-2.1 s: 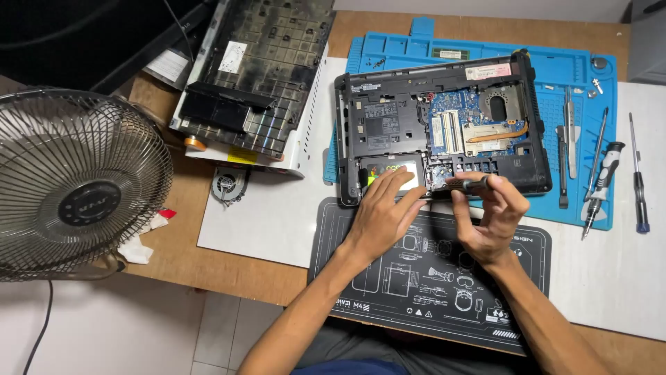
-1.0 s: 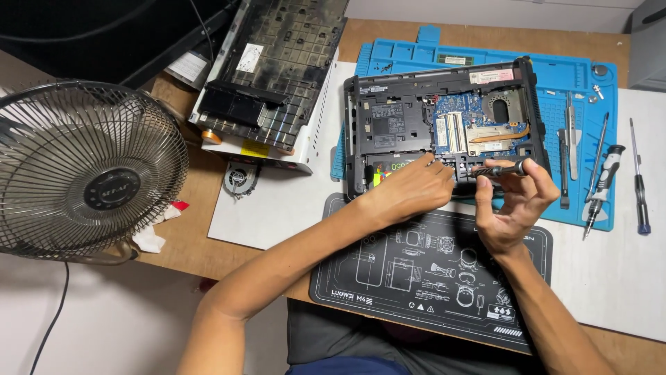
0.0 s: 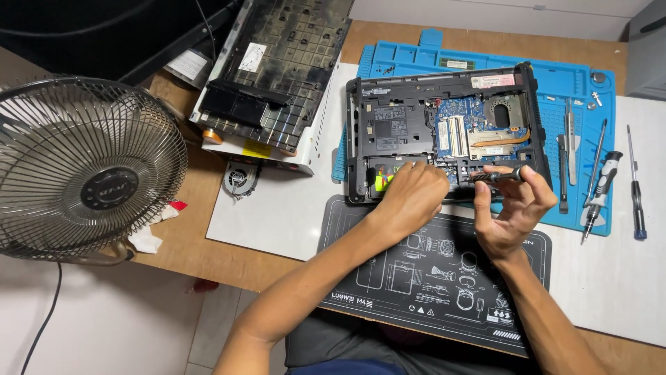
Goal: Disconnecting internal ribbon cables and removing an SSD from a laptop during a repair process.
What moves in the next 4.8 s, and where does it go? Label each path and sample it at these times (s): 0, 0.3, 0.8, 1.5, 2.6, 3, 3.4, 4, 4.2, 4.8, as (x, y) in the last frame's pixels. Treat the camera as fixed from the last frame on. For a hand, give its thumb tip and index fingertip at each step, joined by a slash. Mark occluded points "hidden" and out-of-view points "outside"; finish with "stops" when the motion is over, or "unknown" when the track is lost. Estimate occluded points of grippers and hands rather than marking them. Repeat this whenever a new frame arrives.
black precision screwdriver: (496, 177) (499, 177) (468, 184) (465, 188) (497, 176) (464, 172) (455, 160) (438, 154) (437, 148) (464, 141)
left hand: (431, 195)/(431, 190) (430, 197)/(430, 186) (426, 184)/(430, 179) (431, 195)/(436, 184) (402, 80)/(387, 89) (390, 178)/(363, 176) (373, 171)/(363, 188) (373, 171)/(366, 183) stops
right hand: (481, 184)/(522, 174) (483, 185)/(526, 175) (456, 191)/(490, 170) (454, 194)/(492, 176) (479, 183)/(506, 165) (448, 175)/(457, 163) (445, 165)/(448, 152) (432, 166)/(429, 153) (432, 161)/(430, 151) (450, 148)/(458, 134)

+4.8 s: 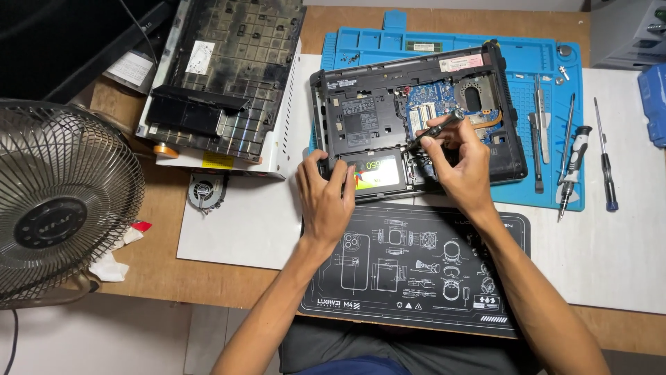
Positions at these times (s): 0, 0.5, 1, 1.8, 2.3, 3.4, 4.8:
black precision screwdriver: (437, 129) (429, 145) (436, 135) (436, 148) (439, 142) (431, 166) (415, 186)
left hand: (350, 168)/(344, 181) (350, 168)/(343, 183) (349, 168)/(345, 181) (363, 175)/(358, 172) (362, 176)/(358, 171) (377, 183)/(363, 168) (388, 193)/(374, 153)
right hand: (423, 138)/(430, 122) (416, 155)/(418, 144) (422, 146)/(426, 130) (418, 153)/(425, 142) (422, 148)/(429, 135) (413, 164)/(419, 157) (412, 189)/(398, 184)

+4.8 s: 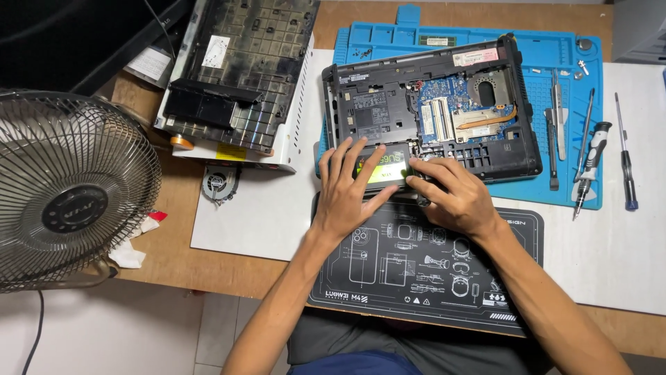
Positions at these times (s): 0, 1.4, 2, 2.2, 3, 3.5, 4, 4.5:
black precision screwdriver: (425, 181) (459, 166) (459, 166) (459, 166) (446, 182) (474, 150) (460, 125) (484, 99)
black SSD with green label: (382, 168) (382, 165) (228, 54) (229, 54) (357, 205) (403, 107) (375, 112) (376, 115)
left hand: (397, 188)/(384, 148) (399, 192)/(395, 151) (239, 79)/(241, 43) (241, 78)/(244, 45) (343, 237)/(364, 182) (415, 116)/(423, 81) (389, 98)/(411, 84) (392, 98)/(415, 89)
right hand: (421, 185)/(407, 179) (448, 159)/(444, 164) (450, 161)/(452, 163) (449, 159)/(453, 162) (426, 182)/(444, 171) (460, 142)/(478, 134) (451, 135)/(449, 121) (465, 105)/(473, 117)

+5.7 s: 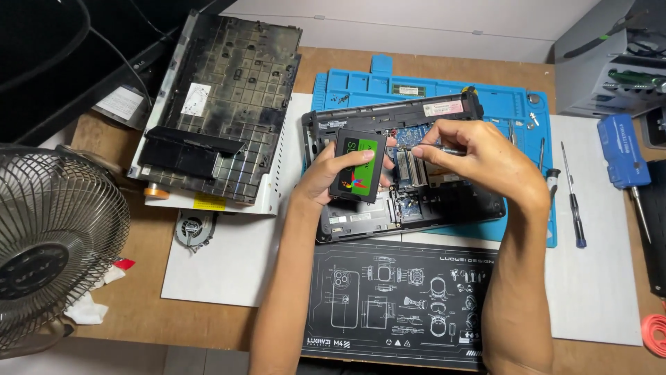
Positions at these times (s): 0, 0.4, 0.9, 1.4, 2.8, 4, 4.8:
black precision screwdriver: (435, 150) (435, 148) (422, 151) (422, 152) (420, 149) (434, 145) (433, 146)
black SSD with green label: (358, 167) (357, 165) (356, 165) (358, 167) (358, 165) (367, 157) (371, 160)
left hand: (374, 154)/(392, 143) (373, 153)/(391, 142) (371, 154)/(389, 143) (374, 155)/(390, 145) (372, 153)/(387, 146) (376, 146)/(381, 121) (381, 146)/(381, 149)
right hand: (414, 152)/(430, 164) (414, 150)/(428, 160) (416, 129)/(464, 154) (417, 130)/(462, 155) (411, 144)/(444, 168) (414, 152)/(416, 144) (409, 146)/(416, 157)

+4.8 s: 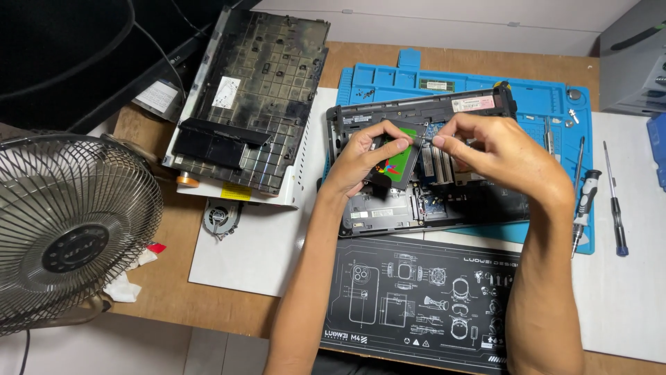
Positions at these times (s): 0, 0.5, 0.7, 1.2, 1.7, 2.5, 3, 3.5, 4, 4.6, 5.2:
black precision screwdriver: (461, 143) (449, 120) (534, 89) (525, 108) (545, 127) (527, 112) (506, 116) (530, 115) (543, 114) (507, 126) (458, 103)
black SSD with green label: (395, 156) (394, 155) (378, 140) (364, 130) (361, 131) (368, 136) (367, 137) (366, 138) (366, 137) (362, 139) (360, 138)
opened black laptop: (428, 164) (428, 164) (428, 164) (433, 163) (437, 181) (433, 191) stops
left hand: (406, 142)/(406, 145) (405, 143)/(411, 110) (383, 120)/(365, 77) (367, 110)/(351, 78) (361, 112)/(348, 85) (363, 114)/(366, 94) (365, 116)/(370, 99) (364, 116)/(370, 99) (363, 117)/(369, 101) (360, 118)/(365, 101) (355, 116)/(361, 99)
right hand: (436, 142)/(443, 154) (455, 114)/(450, 147) (536, 77)/(541, 134) (499, 135)/(523, 131) (511, 164)/(555, 129) (524, 104)/(534, 148) (485, 106)/(490, 113) (522, 103)/(529, 110) (528, 98)/(535, 105) (498, 99)/(495, 106) (447, 107)/(450, 108)

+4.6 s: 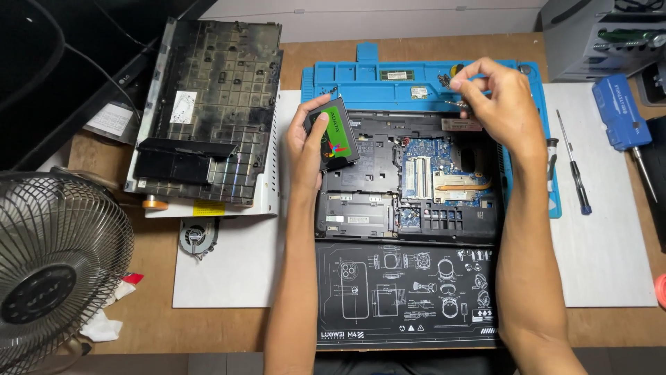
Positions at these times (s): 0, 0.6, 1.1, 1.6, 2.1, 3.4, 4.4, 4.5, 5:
black precision screwdriver: (468, 105) (420, 89) (446, 96) (428, 137) (403, 146) (387, 152) (386, 157) (387, 155) (392, 156)
left hand: (326, 115)/(329, 98) (322, 114)/(325, 96) (329, 120)/(329, 95) (326, 115)/(306, 86) (316, 107)/(322, 110) stops
right hand: (456, 80)/(454, 87) (411, 94)/(413, 95) (434, 79)/(441, 99) (421, 132)/(434, 146) (397, 161)/(395, 147) (379, 140)/(392, 170) (382, 144)/(408, 172) (377, 155)/(388, 165) (382, 171)/(386, 151)

